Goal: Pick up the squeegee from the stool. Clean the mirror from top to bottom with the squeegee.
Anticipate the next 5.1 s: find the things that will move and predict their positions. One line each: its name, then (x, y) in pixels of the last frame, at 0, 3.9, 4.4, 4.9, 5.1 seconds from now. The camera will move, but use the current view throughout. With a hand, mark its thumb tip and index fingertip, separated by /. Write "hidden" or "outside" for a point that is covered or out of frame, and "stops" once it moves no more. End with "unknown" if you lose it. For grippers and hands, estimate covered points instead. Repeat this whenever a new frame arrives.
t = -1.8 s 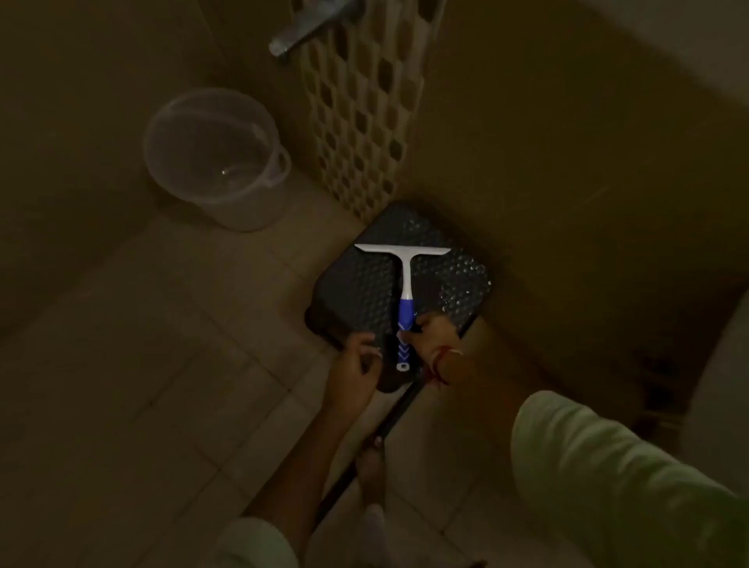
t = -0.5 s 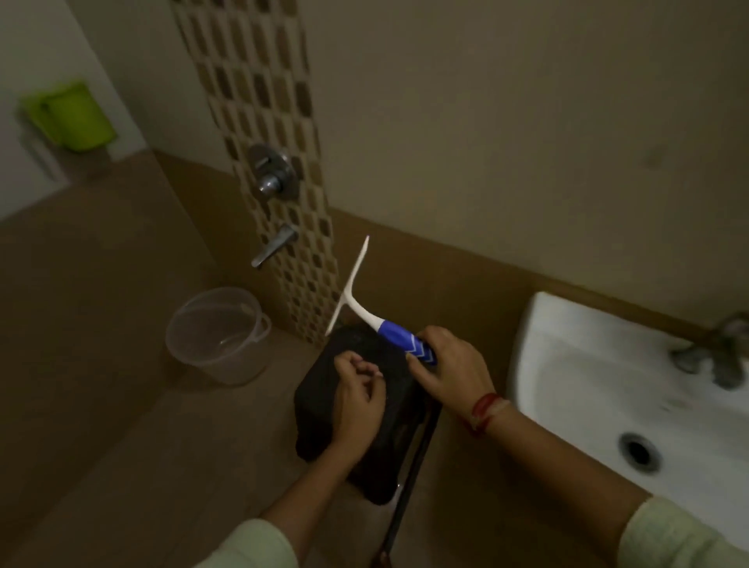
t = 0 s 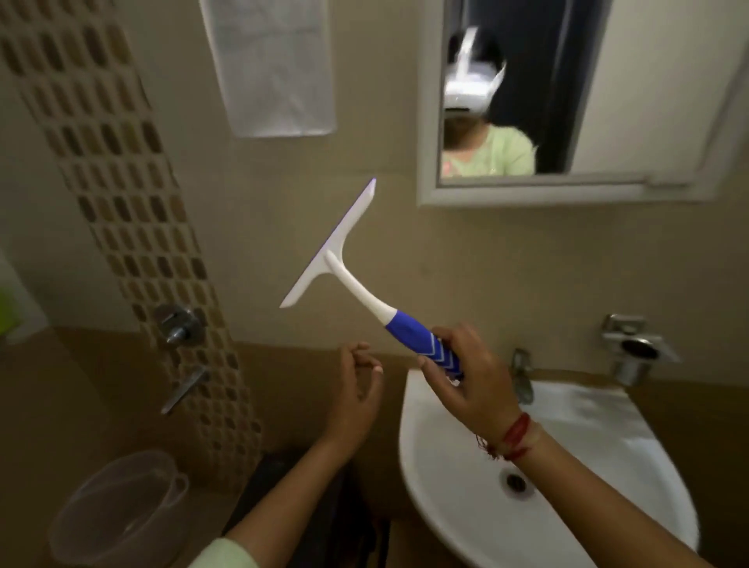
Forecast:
blue and white squeegee: (377, 308) outside outside outside outside
right hand: (423, 354)/(430, 341) outside/(506, 26) outside/(508, 40) outside/(508, 41) (525, 84)/(494, 102)

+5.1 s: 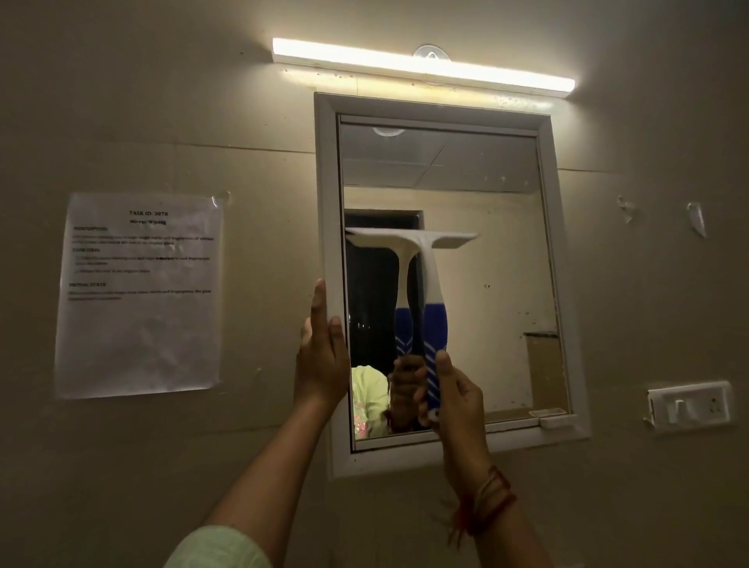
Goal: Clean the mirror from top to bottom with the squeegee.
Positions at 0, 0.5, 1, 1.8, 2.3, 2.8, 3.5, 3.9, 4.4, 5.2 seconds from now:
blue and white squeegee: (433, 296) (434, 315) (436, 342) (441, 361) (437, 408) (439, 431) (444, 425) (443, 464) (441, 488) (441, 440)
right hand: (437, 358)/(409, 370) (437, 378)/(411, 391) (442, 408)/(416, 421) (449, 420)/(421, 444) (446, 471)/(421, 508) (447, 499)/(420, 528) (453, 490)/(431, 522) (451, 533)/(431, 562) (447, 550)/outside (449, 509)/(425, 543)

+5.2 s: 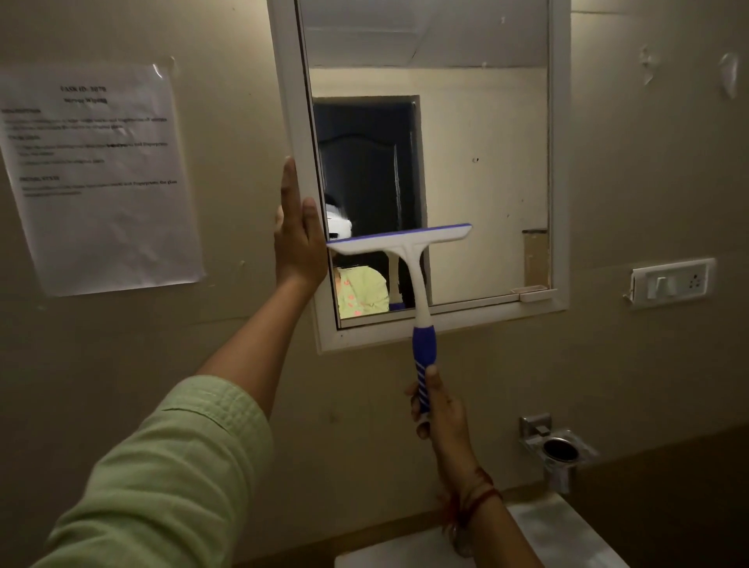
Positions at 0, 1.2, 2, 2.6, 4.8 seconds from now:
blue and white squeegee: (423, 315) (426, 376) (429, 367) (436, 389) (481, 88)
right hand: (428, 371)/(405, 397) (431, 420)/(412, 453) (435, 421)/(416, 442) (446, 445)/(429, 471) (487, 145)/(471, 195)

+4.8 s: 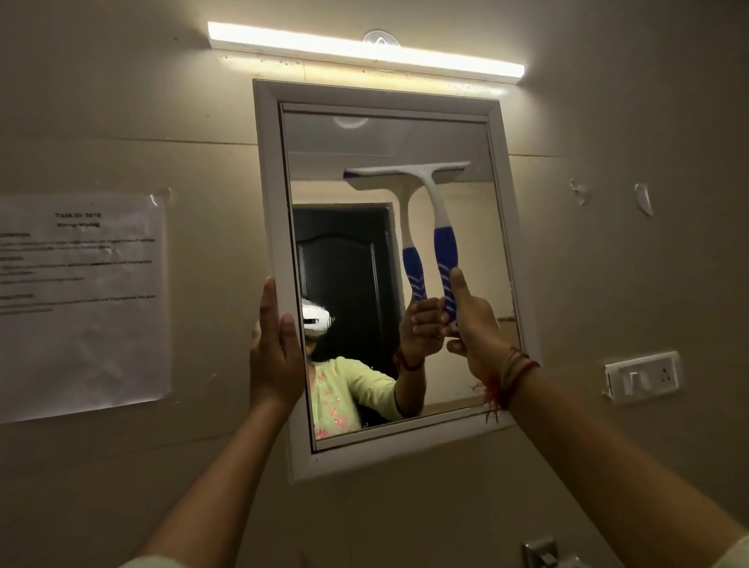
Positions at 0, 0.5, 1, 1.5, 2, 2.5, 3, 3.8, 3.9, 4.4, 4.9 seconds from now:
blue and white squeegee: (442, 223) (442, 230) (441, 236) (445, 253) (448, 266) (447, 274) (450, 305) (450, 375) (453, 392) (463, 411) (467, 397)
right hand: (453, 267)/(443, 312) (452, 276)/(431, 310) (451, 282)/(429, 317) (452, 298)/(437, 339) (453, 315)/(430, 343) (452, 325)/(425, 354) (456, 359)/(434, 396) (460, 435)/(440, 472) (463, 455)/(440, 494) (470, 472)/(447, 514) (478, 460)/(459, 501)

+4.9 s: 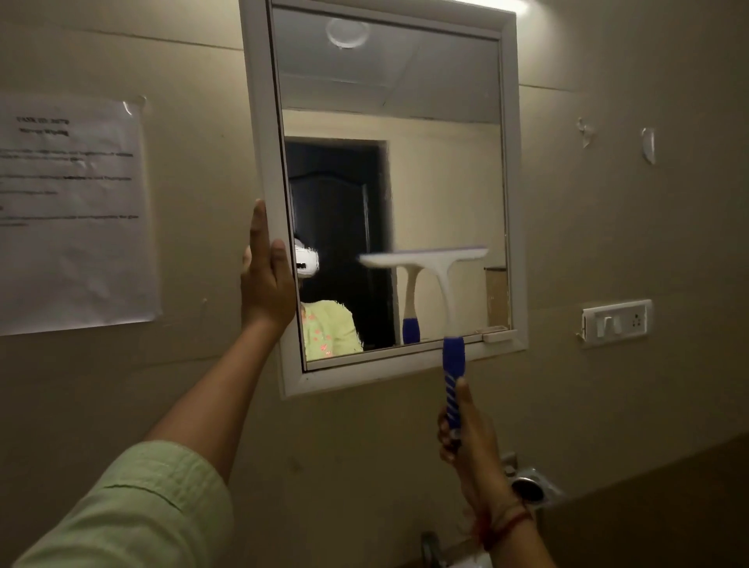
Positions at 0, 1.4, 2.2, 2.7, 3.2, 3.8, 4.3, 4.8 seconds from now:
blue and white squeegee: (452, 327) (454, 389) (449, 384) (449, 396) (470, 393) (463, 115) (472, 95) (475, 112)
right hand: (457, 382)/(437, 417) (458, 439)/(439, 476) (454, 434)/(439, 474) (454, 446)/(436, 486) (479, 451)/(463, 484) (477, 165)/(458, 206) (483, 145)/(460, 185) (488, 159)/(467, 197)

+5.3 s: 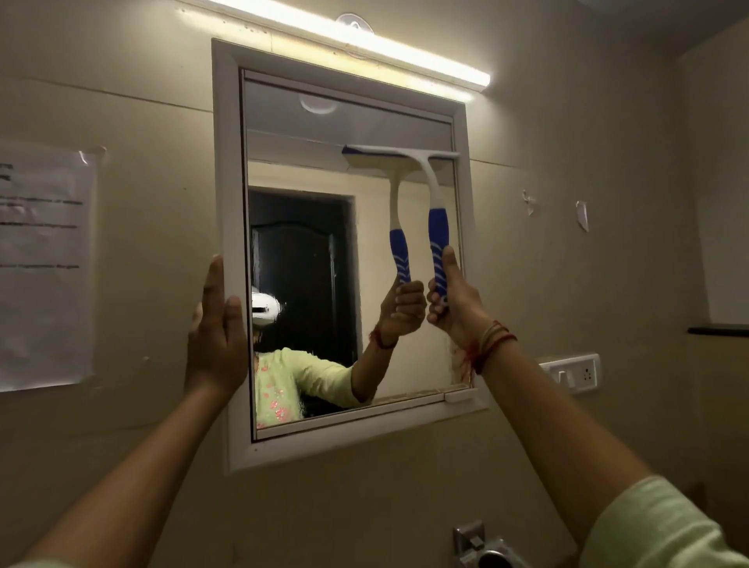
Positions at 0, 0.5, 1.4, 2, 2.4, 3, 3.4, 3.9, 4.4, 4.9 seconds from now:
blue and white squeegee: (437, 205) (446, 253) (446, 292) (441, 220) (446, 331) (446, 373) (443, 349) (450, 411) (453, 462) (450, 448)
right hand: (447, 245)/(429, 279) (456, 296)/(439, 333) (458, 335)/(438, 372) (451, 260)/(434, 298) (457, 377)/(434, 414) (455, 422)/(430, 459) (450, 397)/(427, 437) (459, 465)/(438, 505) (463, 514)/(444, 552) (460, 503)/(441, 545)

